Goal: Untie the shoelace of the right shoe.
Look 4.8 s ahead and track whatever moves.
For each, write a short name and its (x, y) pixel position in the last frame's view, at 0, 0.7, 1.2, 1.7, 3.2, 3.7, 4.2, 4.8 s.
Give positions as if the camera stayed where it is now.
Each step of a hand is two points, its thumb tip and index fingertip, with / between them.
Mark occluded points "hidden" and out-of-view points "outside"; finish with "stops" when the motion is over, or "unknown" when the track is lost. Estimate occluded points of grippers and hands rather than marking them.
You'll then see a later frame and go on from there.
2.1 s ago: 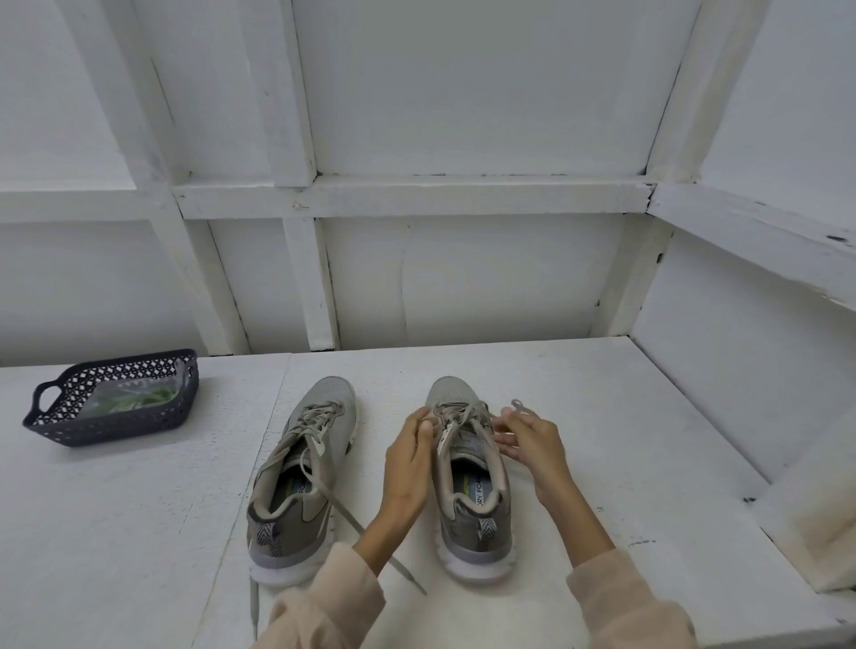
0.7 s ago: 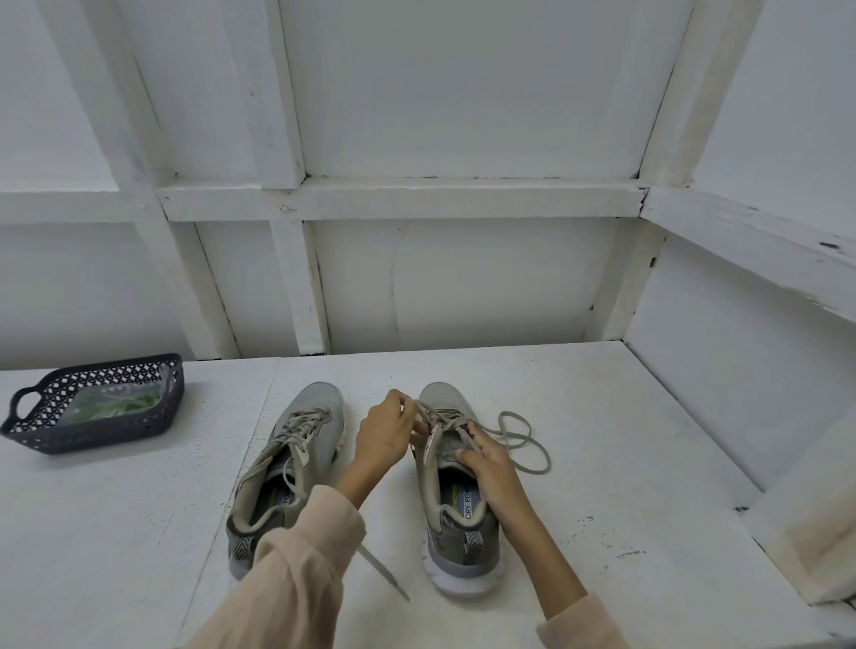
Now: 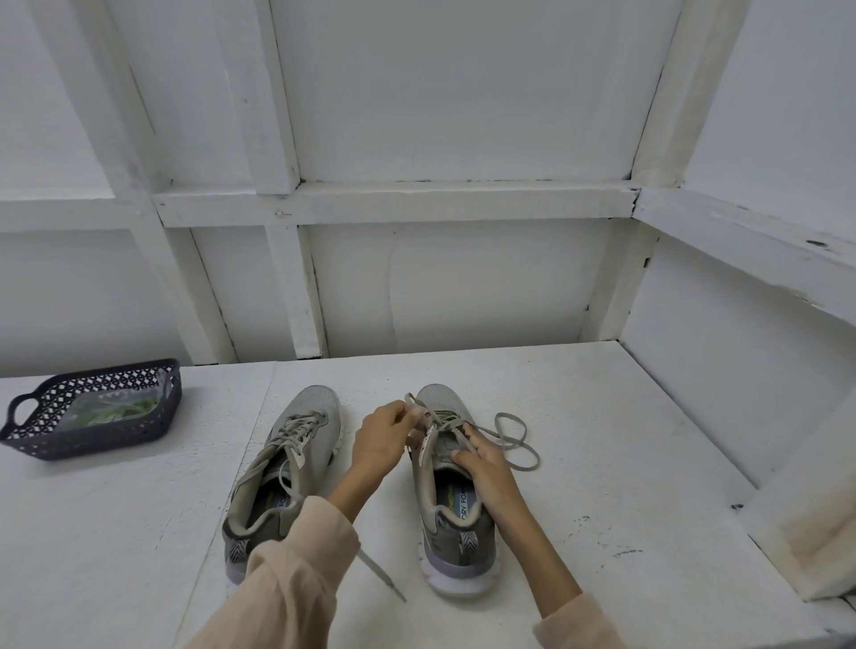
left hand: (423, 408)/(421, 427) (431, 414)/(425, 434) (408, 398)/(407, 420) (419, 406)/(418, 425) (421, 435)/(391, 437) (438, 447)/(440, 423) stops
right hand: (446, 450)/(440, 422) (451, 452)/(444, 423) (447, 451)/(446, 424) (447, 451)/(445, 427) (476, 429)/(453, 418) (457, 419)/(459, 425) (462, 426)/(461, 426) (475, 411)/(475, 416)

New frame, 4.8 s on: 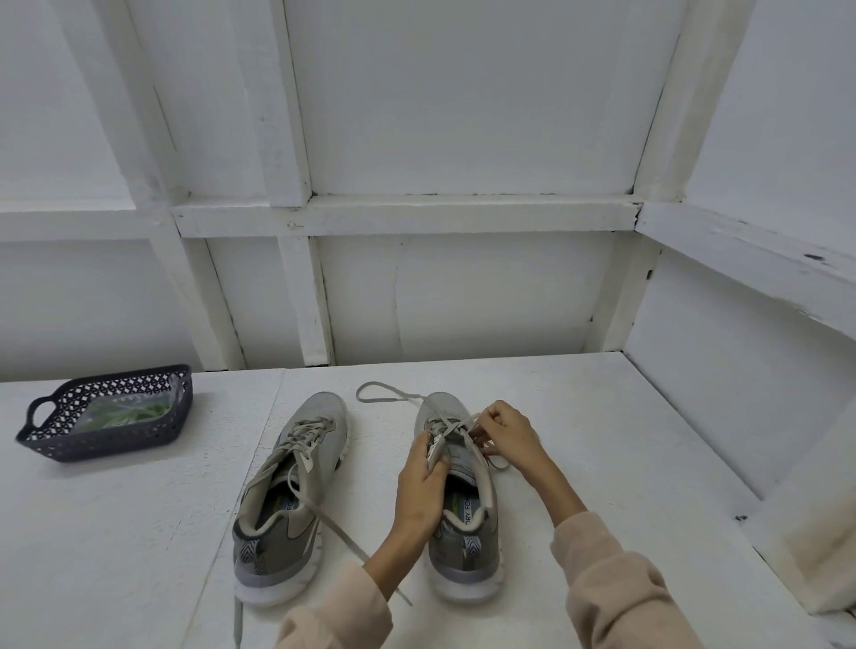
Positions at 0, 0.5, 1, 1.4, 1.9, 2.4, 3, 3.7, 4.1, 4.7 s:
right hand: (480, 419)/(480, 424) (483, 415)/(483, 423) (484, 415)/(482, 420) (481, 418)/(479, 426) (484, 416)/(480, 419) (471, 421)/(473, 426) (474, 432)/(474, 432) stops

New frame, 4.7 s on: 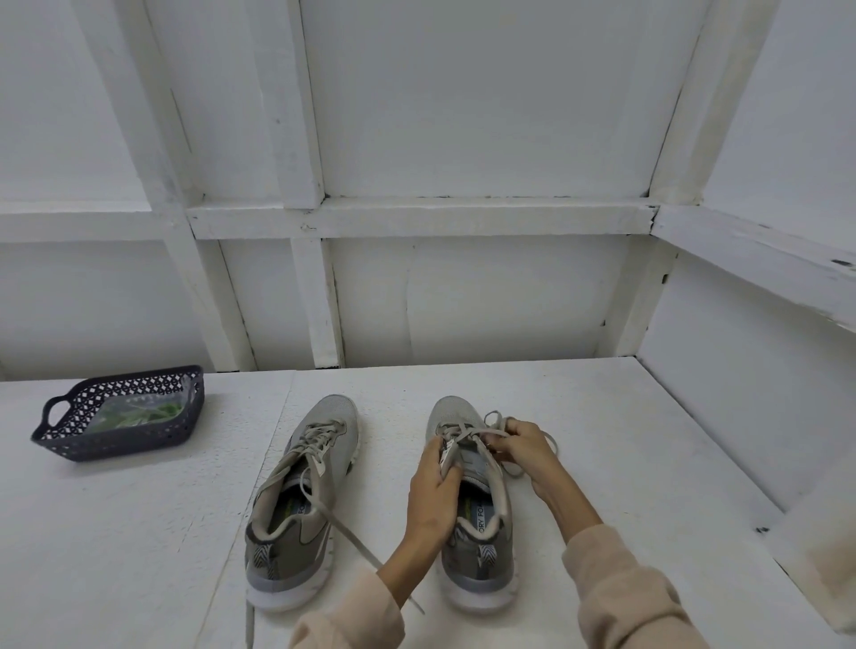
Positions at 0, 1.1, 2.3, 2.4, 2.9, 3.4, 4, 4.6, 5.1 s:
left hand: (455, 461)/(454, 432) (456, 461)/(457, 432) (451, 436)/(446, 436) (449, 433)/(445, 439) (446, 432)/(439, 436) (438, 418)/(437, 425) (450, 429)/(439, 438) (418, 418)/(428, 422) (442, 434)/(445, 436)
right hand: (490, 442)/(485, 436) (504, 428)/(498, 430) (469, 466)/(457, 457) (466, 464)/(456, 460) (465, 461)/(457, 456) (477, 461)/(480, 478) (476, 460)/(468, 465) (475, 460)/(469, 452) (474, 459)/(467, 459)

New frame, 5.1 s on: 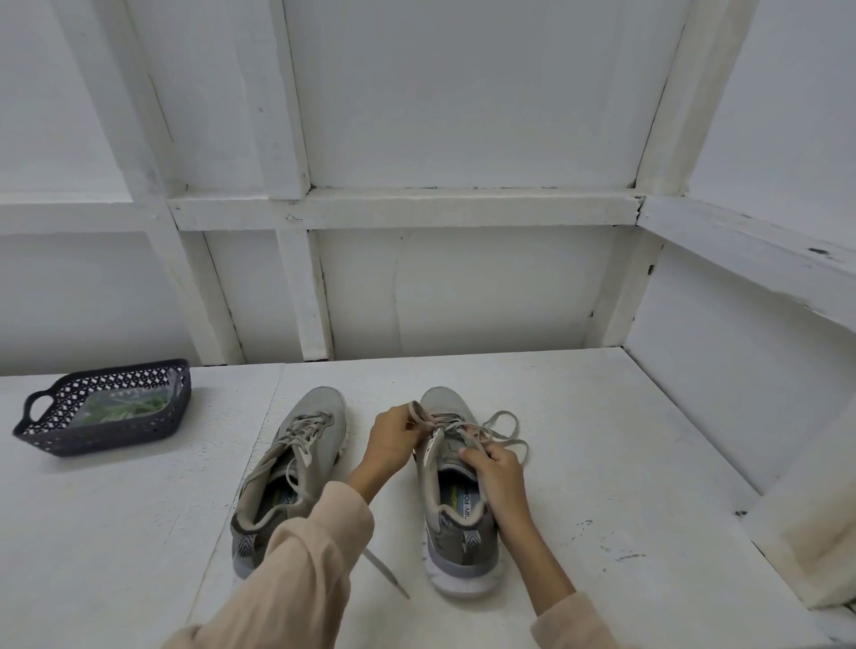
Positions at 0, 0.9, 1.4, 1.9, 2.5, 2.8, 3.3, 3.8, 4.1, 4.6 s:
left hand: (429, 424)/(432, 426) (426, 410)/(428, 420) (415, 395)/(412, 409) (436, 410)/(426, 425) (416, 401)/(416, 410) (428, 413)/(423, 425) (404, 403)/(407, 411) (453, 426)/(450, 430) (441, 442)/(435, 414) (436, 438)/(430, 414)
right hand: (461, 448)/(454, 448) (462, 448)/(455, 437) (462, 449)/(455, 441) (461, 448)/(454, 441) (463, 447)/(456, 440) (462, 447)/(456, 438) (458, 441)/(457, 426) (466, 428)/(461, 426) (462, 425)/(457, 422) (464, 415)/(467, 419)

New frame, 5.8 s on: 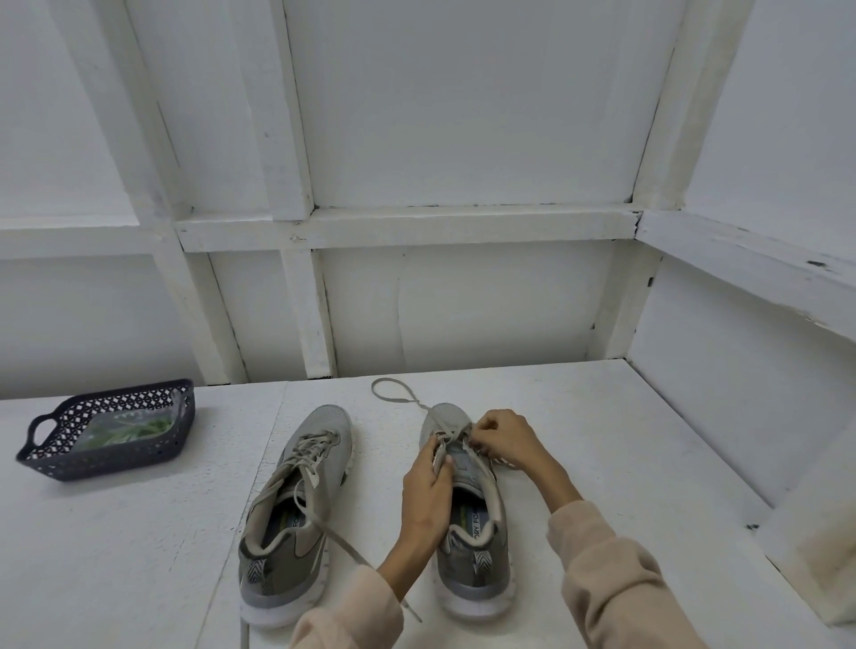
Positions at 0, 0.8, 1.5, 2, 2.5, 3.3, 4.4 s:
grey shoelace: (456, 435) (457, 435) (462, 435) (464, 432) (466, 432) (475, 429) (473, 429)
right hand: (471, 436)/(476, 441) (473, 424)/(477, 433) (485, 421)/(482, 429) (485, 420)/(484, 429) (483, 439)/(484, 441) (499, 432)/(490, 429) (482, 429)/(479, 433)

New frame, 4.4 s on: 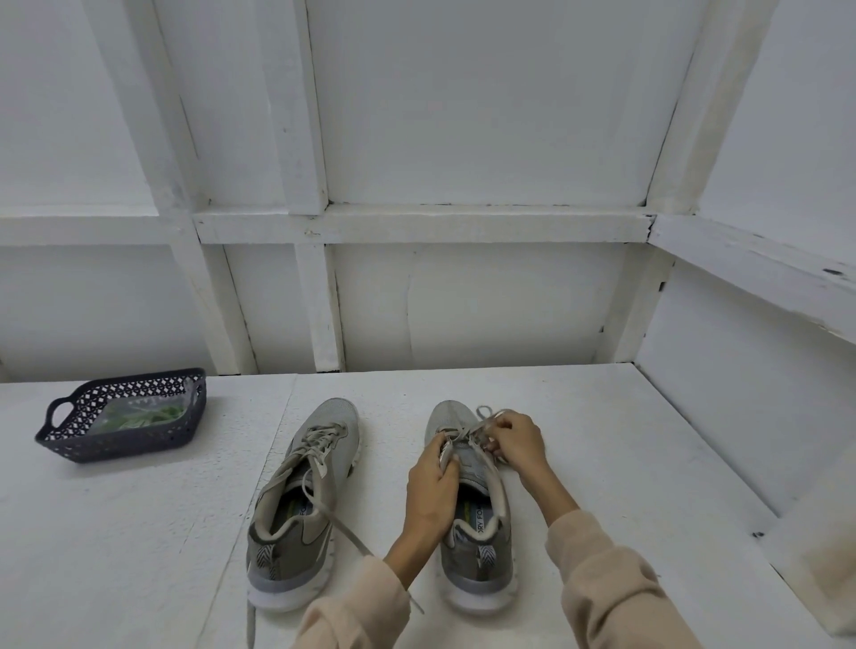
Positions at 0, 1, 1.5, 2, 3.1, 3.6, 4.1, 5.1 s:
left hand: (452, 454)/(452, 428) (452, 451)/(455, 429) (437, 432)/(439, 430) (443, 426)/(434, 430) (436, 416)/(431, 422) (440, 420)/(431, 432) stops
right hand: (488, 427)/(485, 431) (506, 417)/(499, 421) (488, 430)/(479, 438) (489, 442)/(480, 450) (466, 447)/(458, 440) (467, 446)/(459, 439) stops

